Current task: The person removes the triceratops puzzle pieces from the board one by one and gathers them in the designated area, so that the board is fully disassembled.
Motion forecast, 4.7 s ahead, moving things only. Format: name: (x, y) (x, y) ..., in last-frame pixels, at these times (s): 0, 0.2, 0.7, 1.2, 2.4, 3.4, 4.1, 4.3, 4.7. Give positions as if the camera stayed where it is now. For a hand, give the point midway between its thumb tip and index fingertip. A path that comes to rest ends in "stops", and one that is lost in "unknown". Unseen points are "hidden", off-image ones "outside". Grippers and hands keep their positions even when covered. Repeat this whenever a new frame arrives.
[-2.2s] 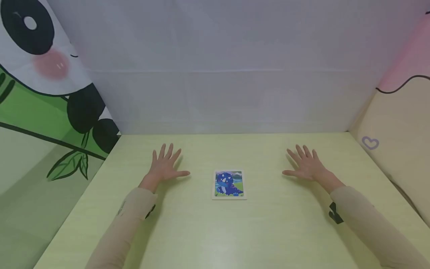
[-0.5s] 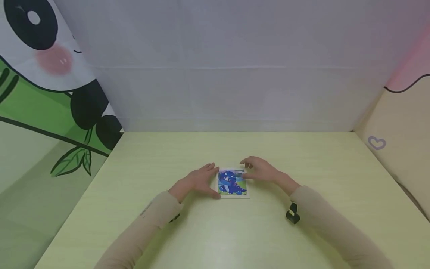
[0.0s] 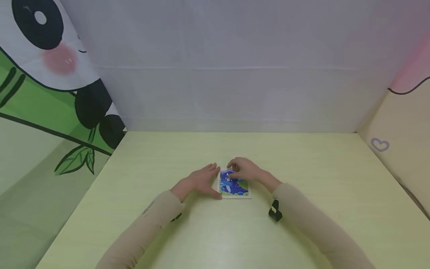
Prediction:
blue and pink corner puzzle piece: (225, 175) (225, 175) (225, 175) (225, 174) (225, 174) (249, 171) (260, 172) stops
right hand: (222, 172) (220, 174) (220, 175) (219, 174) (220, 174) (245, 171) (256, 172) stops

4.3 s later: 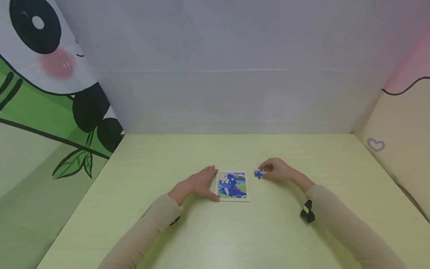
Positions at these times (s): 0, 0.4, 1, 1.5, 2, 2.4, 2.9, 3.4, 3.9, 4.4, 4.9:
blue dinosaur frill puzzle piece: (232, 176) (232, 176) (232, 176) (232, 176) (232, 176) (232, 176) (232, 176) (232, 176) (231, 176) (231, 175) (242, 173)
right hand: (254, 173) (255, 173) (254, 173) (235, 174) (227, 177) (227, 178) (226, 177) (226, 177) (226, 176) (227, 176) (239, 172)

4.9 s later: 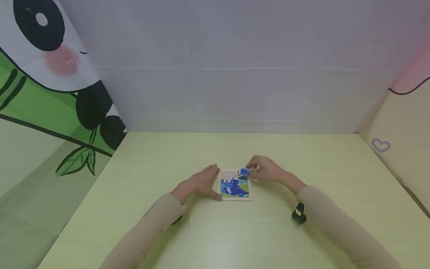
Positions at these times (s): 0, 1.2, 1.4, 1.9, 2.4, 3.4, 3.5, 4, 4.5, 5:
blue dinosaur frill puzzle piece: (245, 172) (275, 172) stops
right hand: (241, 171) (270, 172) (271, 172) (271, 172) (268, 170) (238, 177) stops

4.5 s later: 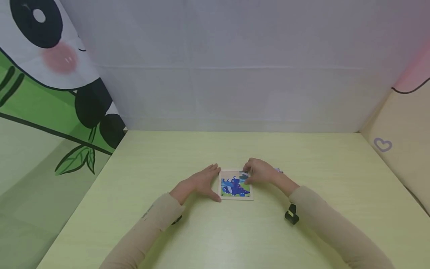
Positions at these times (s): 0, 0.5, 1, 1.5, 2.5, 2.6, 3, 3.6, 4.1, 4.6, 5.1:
sky and hill corner puzzle piece: (244, 176) (244, 175) (245, 175) (245, 175) (269, 170) (273, 170) (288, 172) stops
right hand: (237, 177) (237, 176) (238, 175) (239, 174) (265, 169) (269, 169) (283, 170) (285, 173) (285, 173) (284, 172) (260, 169)

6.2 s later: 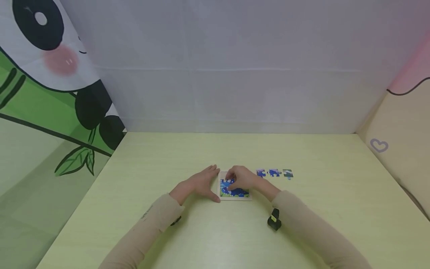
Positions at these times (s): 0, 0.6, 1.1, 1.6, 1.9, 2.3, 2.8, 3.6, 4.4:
light blue edge puzzle piece: (225, 184) (225, 184) (226, 183) (226, 183) (225, 183) (226, 182) (237, 180) (263, 184) (264, 184)
right hand: (220, 184) (220, 184) (220, 183) (220, 182) (220, 181) (221, 180) (233, 177) (258, 180) (258, 181)

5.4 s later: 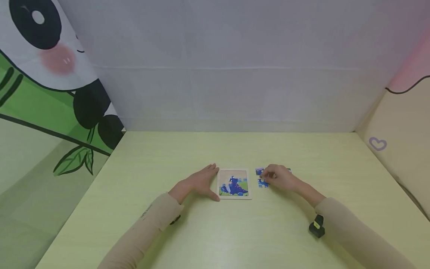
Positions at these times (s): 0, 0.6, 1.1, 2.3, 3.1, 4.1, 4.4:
dark blue dinosaur body puzzle piece: (233, 182) (233, 182) (233, 182) (233, 181) (247, 179) (277, 184) (277, 184)
right hand: (256, 178) (233, 179) (227, 181) (227, 181) (242, 178) (271, 183) (270, 182)

